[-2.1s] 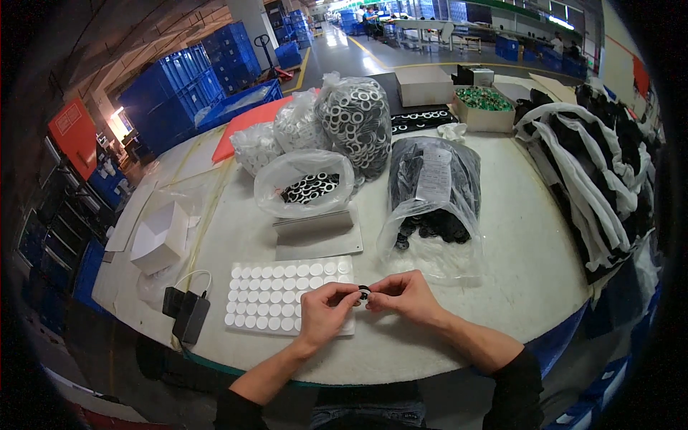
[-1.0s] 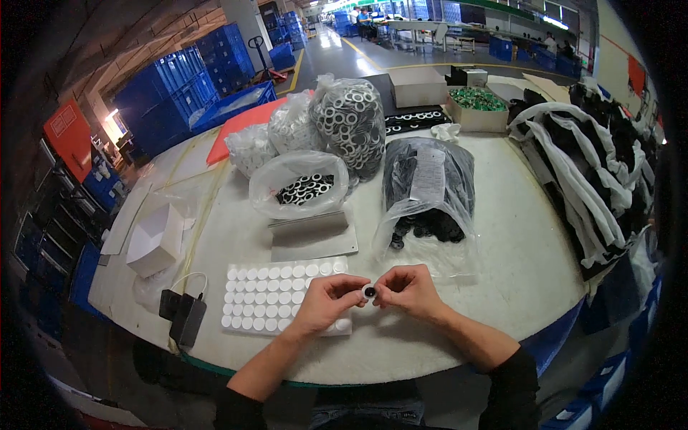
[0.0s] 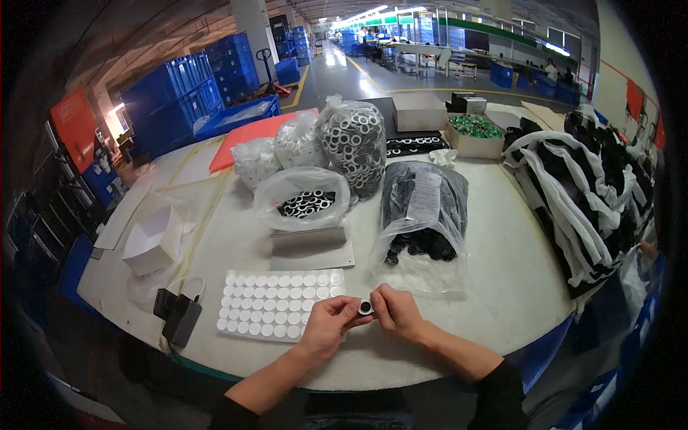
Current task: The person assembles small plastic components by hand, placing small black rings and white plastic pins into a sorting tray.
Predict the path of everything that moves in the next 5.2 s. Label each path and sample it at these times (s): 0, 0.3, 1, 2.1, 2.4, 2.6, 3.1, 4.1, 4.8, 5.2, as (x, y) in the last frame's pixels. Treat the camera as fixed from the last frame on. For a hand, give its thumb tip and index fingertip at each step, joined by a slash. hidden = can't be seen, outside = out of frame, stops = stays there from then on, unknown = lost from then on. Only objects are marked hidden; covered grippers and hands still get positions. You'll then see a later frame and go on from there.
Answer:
black plastic disc: hidden hidden hidden (360, 284) (355, 283) (355, 281) (357, 280) (359, 290) (361, 296) (359, 321)
left hand: (356, 304)/(362, 305) (359, 302)/(365, 303) (289, 191)/(285, 185) (296, 315)/(300, 311) (300, 317)/(300, 309) (301, 314)/(298, 311) (278, 272)/(278, 269) (353, 294)/(352, 288) (360, 303)/(360, 294) (354, 318)/(354, 315)
right hand: (371, 297)/(377, 300) (371, 298)/(375, 299) (408, 255)/(408, 249) (364, 287)/(362, 283) (359, 284)/(358, 278) (358, 284)/(357, 281) (361, 278)/(356, 274) (369, 291)/(364, 288) (368, 299)/(369, 298) (365, 319)/(367, 313)

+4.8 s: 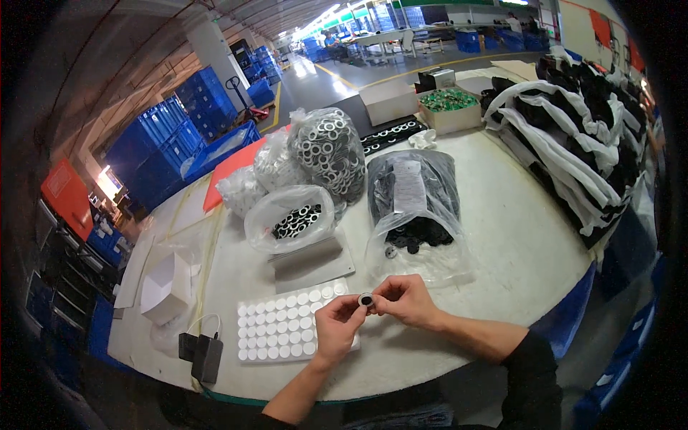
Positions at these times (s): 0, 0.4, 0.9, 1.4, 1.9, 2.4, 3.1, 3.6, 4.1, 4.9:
black plastic disc: (367, 300) (371, 324) (364, 301) (365, 299) (337, 302) hidden hidden hidden hidden hidden
white adhesive ring: (367, 300) (366, 300) (364, 301) (365, 300) (337, 302) hidden hidden hidden hidden hidden
black plastic disc: hidden hidden hidden hidden hidden hidden (376, 281) (370, 291) (370, 294) (371, 297)
left hand: (367, 307)/(365, 297) (364, 323)/(365, 319) (359, 302)/(363, 298) (354, 294)/(361, 297) (327, 294)/(332, 299) (292, 233)/(291, 236) (324, 320)/(324, 315) (331, 307)/(328, 303) (307, 293)/(305, 289) (318, 328)/(316, 326)
right hand: (374, 301)/(374, 300) (377, 321)/(378, 314) (372, 298)/(372, 301) (372, 296)/(373, 296) (413, 249)/(418, 239) (391, 277)/(385, 272) (384, 284)/(381, 278) (378, 294)/(376, 287) (378, 297)/(376, 290) (379, 299)/(377, 294)

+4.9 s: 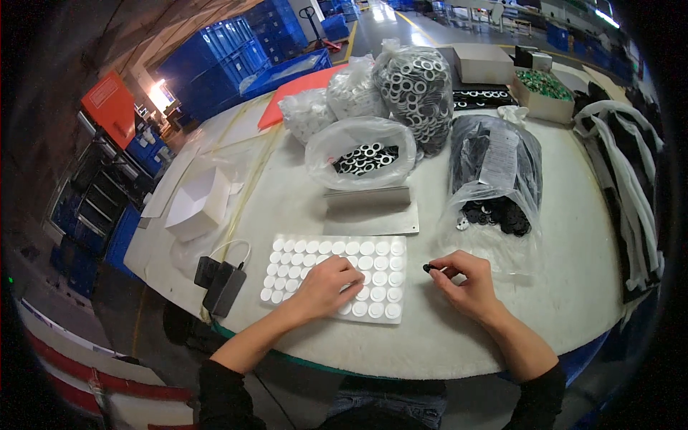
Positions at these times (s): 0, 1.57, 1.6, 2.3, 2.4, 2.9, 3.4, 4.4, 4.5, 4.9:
left hand: (359, 286)/(358, 282) (360, 267)/(359, 263) (361, 264)/(359, 260) (407, 271)/(408, 266) (413, 270)/(414, 265) (414, 272)/(413, 265) (420, 274)/(424, 273) (423, 280)/(426, 276) (420, 276)/(424, 273) (419, 269)/(419, 266)
right hand: (436, 273)/(436, 267) (434, 276)/(434, 268) (435, 275)/(434, 267) (436, 265)/(429, 266) (435, 269)/(428, 269) (432, 275)/(428, 272) (434, 275)/(434, 277) (432, 277)/(436, 274) (434, 277)/(436, 276) (446, 255)/(450, 256)

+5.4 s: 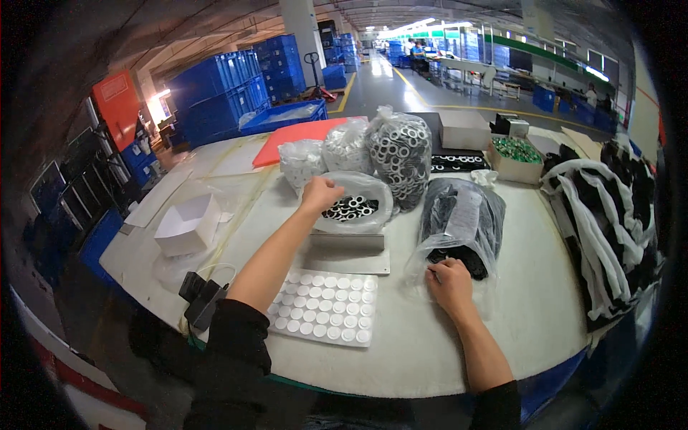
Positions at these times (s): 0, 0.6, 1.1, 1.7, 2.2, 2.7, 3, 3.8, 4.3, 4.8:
black plastic disc: hidden (407, 293) (405, 295) (404, 292) (394, 294) (392, 294) (393, 299) (395, 303) (390, 322) (395, 298)
white adhesive ring: hidden hidden hidden hidden (383, 295) (391, 297) stops
left hand: (338, 191)/(333, 186) (334, 300)/(334, 298) (338, 288)/(333, 286) (337, 266)/(337, 269) (375, 295)/(376, 286) (385, 298)/(384, 292) (387, 300)/(386, 292) (391, 301)/(394, 298) (389, 316)/(387, 312) (389, 297)/(391, 295)
right hand: (430, 275)/(431, 270) (412, 295)/(411, 289) (410, 297)/(409, 291) (408, 294)/(406, 290) (403, 298)/(401, 295) (402, 298)/(397, 296) (400, 302)/(399, 302) (400, 303)/(400, 302) (395, 322)/(399, 320) (403, 299)/(399, 300)

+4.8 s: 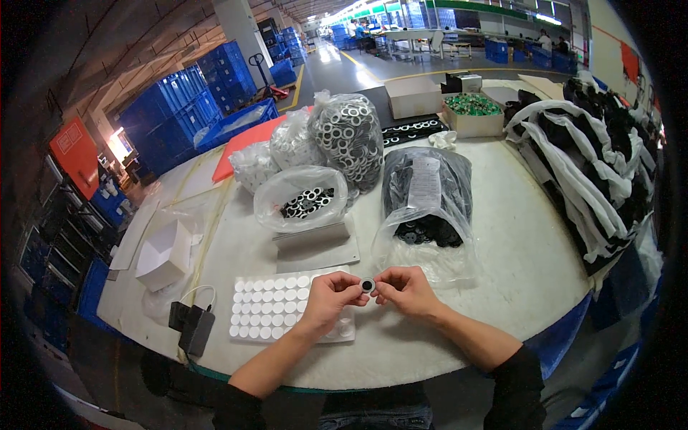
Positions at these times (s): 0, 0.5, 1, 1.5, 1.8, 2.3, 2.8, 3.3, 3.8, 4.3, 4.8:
black plastic disc: (368, 286) (367, 287) (308, 206) hidden hidden hidden hidden hidden hidden hidden hidden
white adhesive ring: (368, 286) (367, 287) (308, 206) hidden hidden hidden hidden hidden hidden hidden hidden
black plastic disc: hidden hidden hidden hidden (372, 289) (364, 304) (361, 304) (364, 300) (362, 291) (359, 294) (362, 300)
white adhesive ring: hidden hidden hidden hidden hidden hidden hidden (306, 335) (316, 296) (361, 300) (362, 300)
left hand: (361, 286)/(364, 284) (360, 282)/(365, 283) (316, 207)/(314, 204) (302, 297)/(302, 293) (306, 342)/(305, 337) (302, 341)/(301, 338) (298, 345)/(298, 341) (301, 331)/(298, 331) (309, 292)/(309, 291) (355, 300)/(354, 298) (354, 298)/(356, 296)
right hand: (376, 286)/(374, 287) (373, 288)/(373, 288) (413, 241)/(416, 233) (413, 243)/(413, 239) (379, 287)/(380, 284) (371, 300)/(369, 301) (369, 301)/(367, 302) (372, 295)/(370, 297) (373, 287)/(369, 292) (369, 294)/(365, 296) (370, 299)/(370, 300)

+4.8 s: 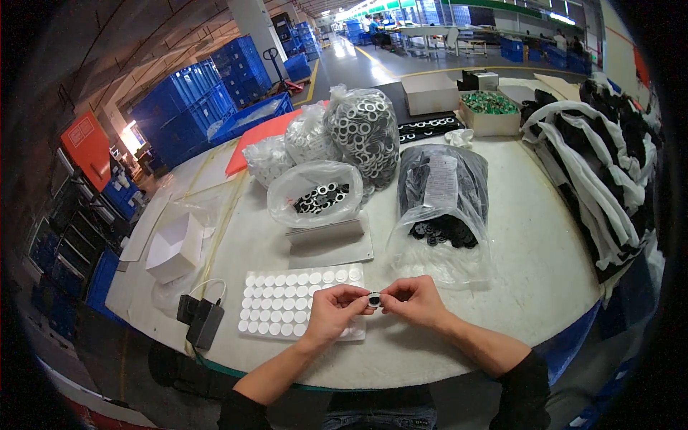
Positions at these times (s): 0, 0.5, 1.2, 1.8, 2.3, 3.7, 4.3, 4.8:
white adhesive ring: hidden hidden hidden hidden hidden (314, 303) (357, 302) (362, 313)
left hand: (366, 298)/(368, 295) (373, 298)/(374, 295) (378, 297)/(378, 297) (382, 284)/(380, 282) (309, 189)/(306, 181) (306, 298)/(306, 296) (351, 303)/(350, 301) (352, 311)/(354, 308)
right hand: (382, 298)/(382, 299) (384, 297)/(386, 296) (388, 296)/(382, 290) (403, 274)/(397, 261) (441, 239)/(441, 234) (366, 300)/(366, 301) (368, 302)/(366, 301) (367, 310)/(368, 312)

